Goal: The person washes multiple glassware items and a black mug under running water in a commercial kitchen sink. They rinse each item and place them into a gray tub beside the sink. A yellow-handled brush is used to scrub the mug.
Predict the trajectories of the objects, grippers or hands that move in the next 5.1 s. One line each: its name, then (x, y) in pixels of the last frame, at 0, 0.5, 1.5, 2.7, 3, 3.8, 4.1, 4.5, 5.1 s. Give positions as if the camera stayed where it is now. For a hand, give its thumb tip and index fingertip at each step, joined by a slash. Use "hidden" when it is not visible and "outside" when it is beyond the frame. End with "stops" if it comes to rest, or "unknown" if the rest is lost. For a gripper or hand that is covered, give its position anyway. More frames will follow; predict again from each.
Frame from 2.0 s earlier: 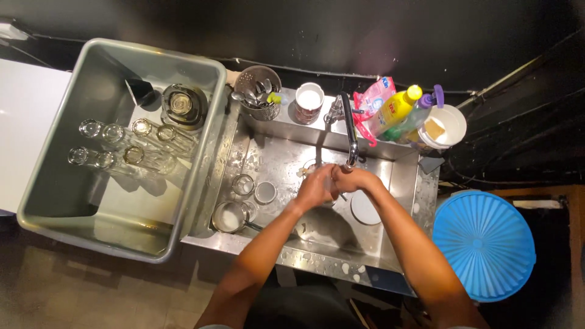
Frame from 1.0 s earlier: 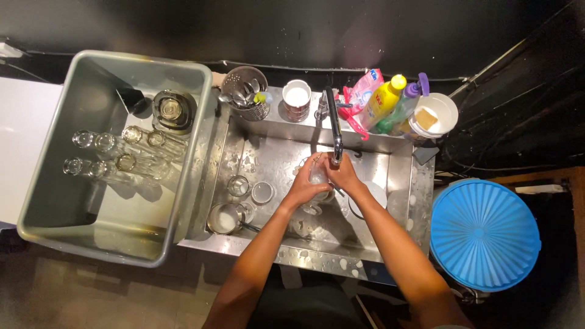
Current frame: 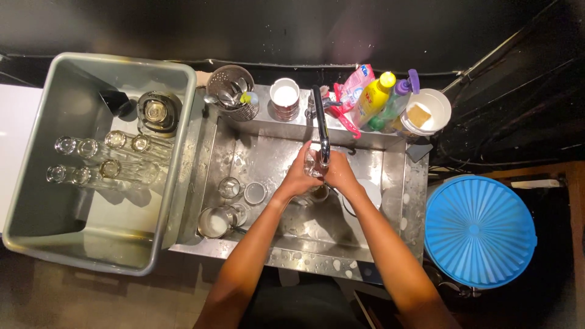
clear glass mug: (314, 164) (308, 170) (307, 168) (316, 177) (313, 159) (320, 171) (309, 183) (309, 184) (310, 178)
left hand: (323, 181)/(313, 140) (317, 182)/(312, 155) (303, 165)/(308, 147) (304, 151)/(321, 153) (300, 146)/(320, 147) (299, 157)/(318, 156) (297, 158)/(319, 164) (314, 169)/(311, 157) (315, 187)/(309, 162)
right hand: (312, 159)/(319, 163) (308, 166)/(310, 168) (303, 168)/(299, 164) (319, 165)/(327, 142) (313, 168)/(317, 154) (319, 172)/(325, 163) (314, 160)/(318, 165) (314, 167)/(315, 160) (326, 170)/(320, 160)

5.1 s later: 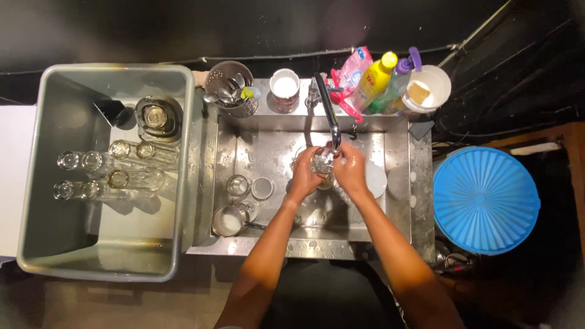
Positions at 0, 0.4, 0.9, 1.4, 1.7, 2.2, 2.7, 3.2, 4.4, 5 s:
clear glass mug: (323, 163) (321, 164) (323, 152) (322, 157) (317, 154) (319, 160) (315, 159) (308, 160) (311, 158) (319, 158)
left hand: (327, 171)/(320, 146) (324, 167)/(326, 149) (321, 155)/(321, 140) (324, 164)/(322, 145) (315, 160)/(313, 140) (330, 169)/(325, 143) (322, 168)/(311, 144) (317, 168)/(308, 144) (306, 131)/(320, 137) (332, 159)/(311, 145)
right hand: (338, 152)/(331, 143) (316, 165)/(316, 168) (322, 161)/(324, 160) (319, 166)/(309, 162) (316, 160)/(316, 162) (317, 169)/(304, 166) (311, 165)/(312, 167) (310, 167)/(310, 171) (341, 190)/(336, 188) (350, 191)/(344, 192)

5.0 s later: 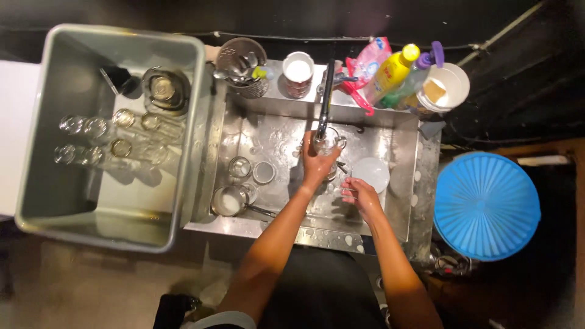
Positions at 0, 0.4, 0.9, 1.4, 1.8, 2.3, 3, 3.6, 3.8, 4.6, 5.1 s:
clear glass mug: (325, 144) (312, 160) (323, 155) (315, 173) (286, 180) (127, 160) (161, 145) (151, 150) stops
left hand: (338, 147)/(318, 131) (322, 157)/(301, 145) (330, 149)/(306, 134) (289, 157)/(302, 153) (233, 178)/(230, 164) (90, 176)/(70, 159) (126, 157)/(114, 136) (111, 170)/(99, 155) (142, 176)/(134, 161) (216, 191)/(208, 177) (208, 195)/(201, 179)
right hand: (352, 181)/(345, 182) (338, 161)/(322, 163) (340, 160)/(332, 156) (335, 182)/(333, 177) (299, 182)/(299, 172) (146, 161)/(147, 153) (170, 140)/(170, 136) (222, 152)/(223, 152) (293, 142)/(291, 143) (259, 164)/(261, 158) (247, 164)/(254, 163)

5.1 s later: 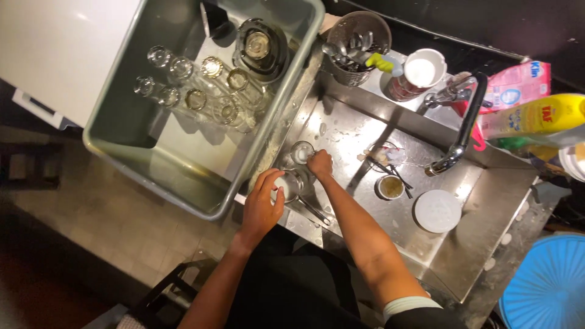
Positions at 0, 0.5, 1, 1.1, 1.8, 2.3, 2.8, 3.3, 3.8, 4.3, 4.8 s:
clear drinking glass: (303, 153) (385, 151) (421, 177) (421, 173) (405, 179) (416, 170) (401, 198) (390, 203) (381, 192) (390, 197) (375, 174)
chrome swivel faucet spout: (470, 119) (470, 119) (470, 119) (470, 119) (470, 119) (470, 119) (470, 119) (470, 119) (470, 119) (470, 119) (463, 134)
left hand: (281, 191)/(281, 172) (326, 176)/(330, 157) (407, 191)/(409, 154) (404, 184)/(405, 151) (392, 158)/(403, 157) (392, 140)/(404, 147) (402, 202)/(405, 192) (384, 192)/(394, 192) (377, 178)/(391, 194) (390, 203)/(392, 188) (371, 198)/(375, 166)
right hand: (311, 155)/(318, 156) (391, 155)/(387, 156) (422, 184)/(413, 184) (429, 176)/(436, 163) (403, 159)/(409, 144) (412, 176)/(429, 160) (385, 176)/(397, 173) (389, 160)/(392, 170) (395, 145)/(392, 163) (394, 160)/(396, 167) (427, 182)/(438, 169)

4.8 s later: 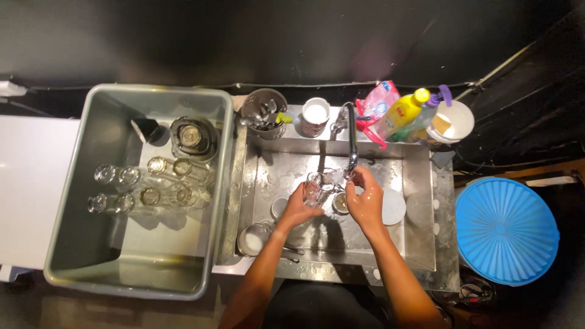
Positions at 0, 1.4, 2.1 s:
clear drinking glass: (314, 190) (300, 171) (305, 169)
chrome swivel faucet spout: (353, 139) (330, 131) (330, 131)
left hand: (323, 212)/(316, 186) (302, 182)/(297, 155) (313, 183)/(299, 156)
right hand: (350, 180)/(353, 168) (304, 178)/(299, 178) (321, 168)/(307, 153)

